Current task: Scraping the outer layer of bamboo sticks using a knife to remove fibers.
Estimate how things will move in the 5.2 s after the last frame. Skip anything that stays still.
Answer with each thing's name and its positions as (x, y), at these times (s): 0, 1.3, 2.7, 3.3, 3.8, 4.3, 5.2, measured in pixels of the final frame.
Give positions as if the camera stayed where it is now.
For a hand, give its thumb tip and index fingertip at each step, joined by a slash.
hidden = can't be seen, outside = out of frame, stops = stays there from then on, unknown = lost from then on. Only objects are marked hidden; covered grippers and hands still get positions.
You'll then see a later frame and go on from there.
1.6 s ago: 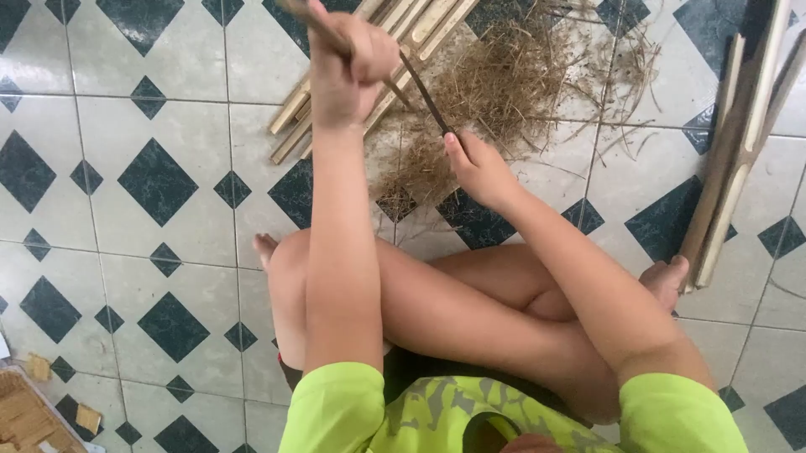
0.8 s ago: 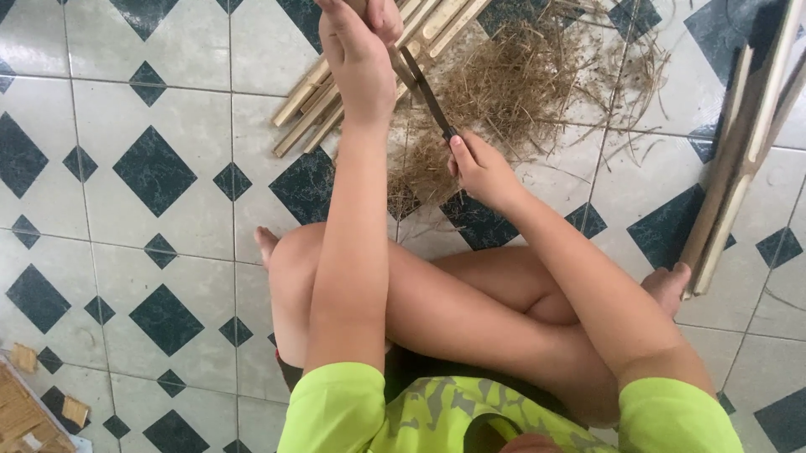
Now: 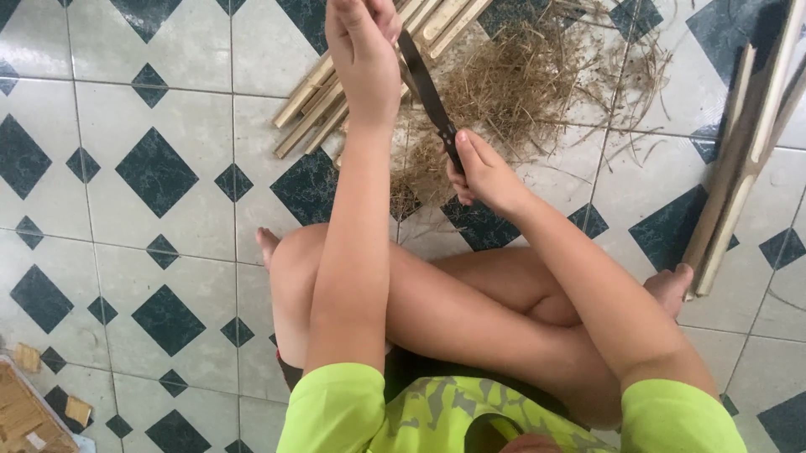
bamboo stick: (375, 18) (393, 70) (388, 61) (350, 23) (351, 25) (355, 25) (358, 21)
left hand: outside/(384, 16) (316, 1)/outside (329, 4)/(368, 21) (333, 9)/(369, 29) (339, 7)/(372, 37) (346, 9)/(377, 40) (355, 10)/(379, 38)

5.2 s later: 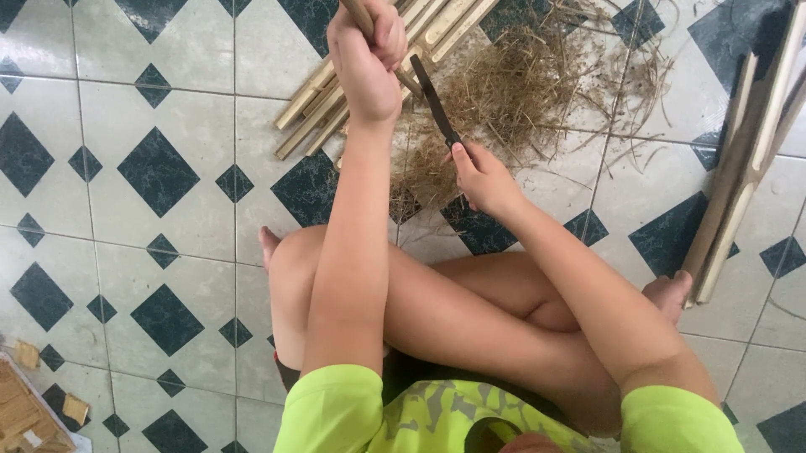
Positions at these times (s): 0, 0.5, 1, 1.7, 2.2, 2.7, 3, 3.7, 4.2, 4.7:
bamboo stick: (365, 25) (345, 20) (350, 26) (346, 19) (344, 17) (340, 21) stops
left hand: (362, 14)/(385, 42) (345, 15)/(369, 42) (328, 4)/(373, 43) (326, 0)/(368, 41) outside/(366, 41) outside/(362, 41) outside/(360, 43) outside/(358, 41) stops
right hand: (459, 147)/(448, 162) (452, 153)/(449, 173) (451, 151)/(442, 167) (448, 149)/(440, 164) stops

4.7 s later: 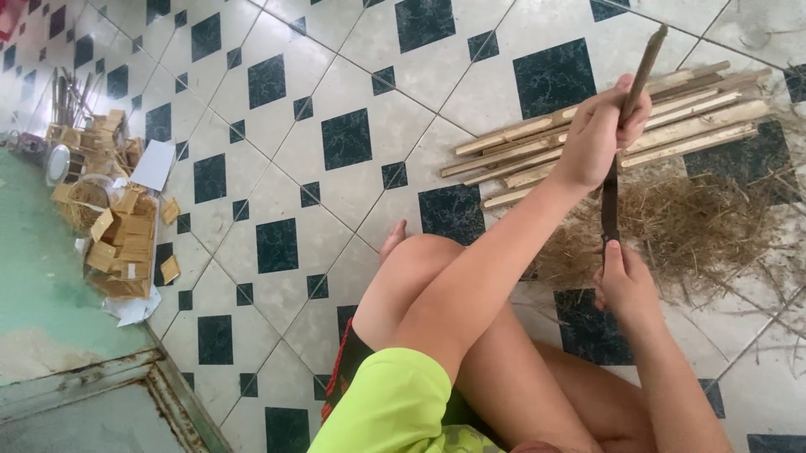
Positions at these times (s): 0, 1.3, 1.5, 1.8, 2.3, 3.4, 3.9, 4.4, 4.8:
dark-bladed knife: (609, 216) (614, 215) (613, 216) (611, 217) (618, 220) stops
right hand: (615, 245)/(598, 254) (617, 242)/(597, 252) (616, 242)/(594, 252) (617, 244)/(597, 255) (620, 248)/(603, 260) (629, 250)/(621, 271) (631, 247)/(624, 268) (627, 250)/(620, 275) (624, 249)/(614, 267)

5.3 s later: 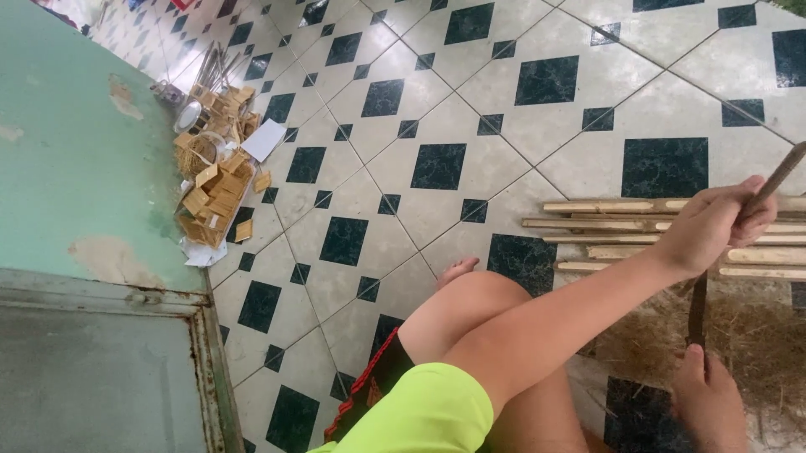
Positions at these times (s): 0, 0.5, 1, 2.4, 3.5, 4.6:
bamboo stick: (753, 205) (753, 203) (752, 210) (765, 230) (761, 242) (766, 247)
dark-bladed knife: (696, 322) (694, 316) (691, 320) (727, 320) (718, 322) (725, 326)
left hand: (752, 180)/(750, 225) (752, 177)/(764, 216) (753, 187)/(756, 224) (781, 214)/(747, 252) (774, 228)/(747, 264) (774, 243)/(767, 264)
right hand: (697, 350)/(681, 373) (691, 346)/(673, 367) (692, 349)/(685, 354) (718, 351)/(696, 357) (712, 351)/(688, 360) (719, 353)/(692, 368)

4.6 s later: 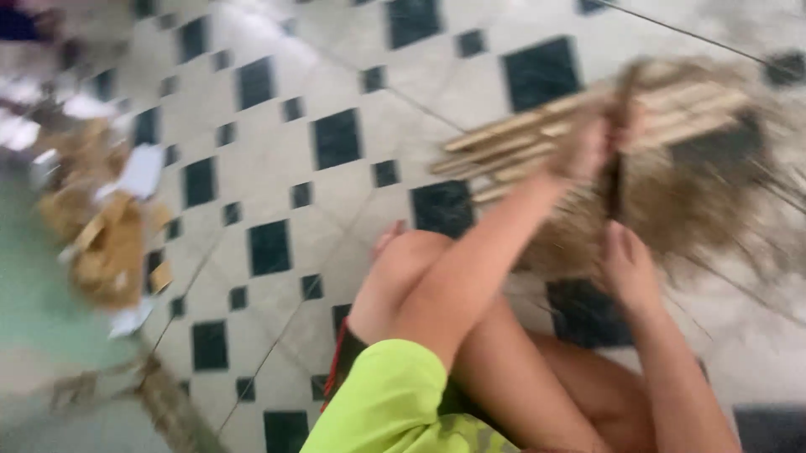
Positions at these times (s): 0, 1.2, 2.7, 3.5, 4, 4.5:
dark-bladed knife: (615, 201) (638, 189) (627, 181) (622, 183) (621, 195) (630, 192)
left hand: (625, 112)/(624, 134) (641, 86)/(621, 135) (630, 99)/(605, 133) (632, 78)/(606, 127) (632, 105)/(608, 134) (654, 94)/(614, 141)
right hand: (614, 226)/(599, 247) (648, 208)/(625, 235) (634, 207)/(613, 238) (630, 206)/(610, 229) (632, 222)/(609, 228) (633, 220)/(606, 228)

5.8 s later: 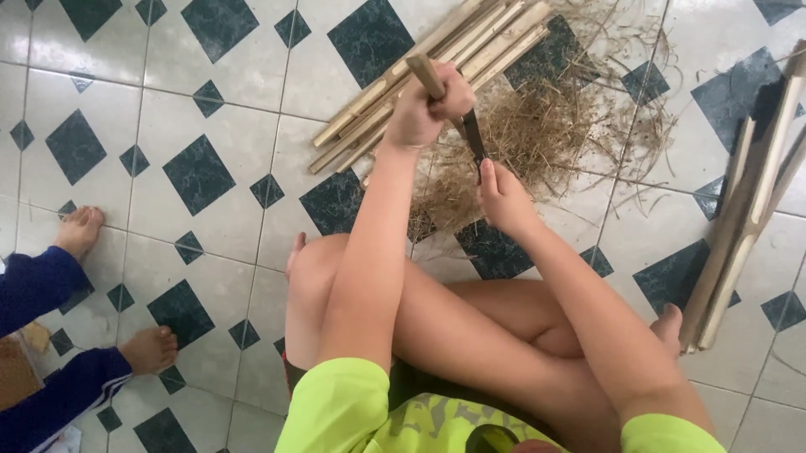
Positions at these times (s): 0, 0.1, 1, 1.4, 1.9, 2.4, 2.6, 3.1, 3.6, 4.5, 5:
bamboo stick: (437, 93) (431, 87) (431, 79) (417, 62) (405, 65) (418, 74) (427, 82) (443, 89) (429, 75) (418, 61) (434, 76)
left hand: (449, 66)/(434, 110) (439, 61)/(429, 107) (431, 50)/(433, 99) (406, 40)/(424, 86) (396, 41)/(410, 90) (416, 47)/(422, 98) (429, 54)/(429, 105) (451, 61)/(443, 109) (424, 46)/(433, 98) (407, 40)/(428, 82) (436, 50)/(439, 100)

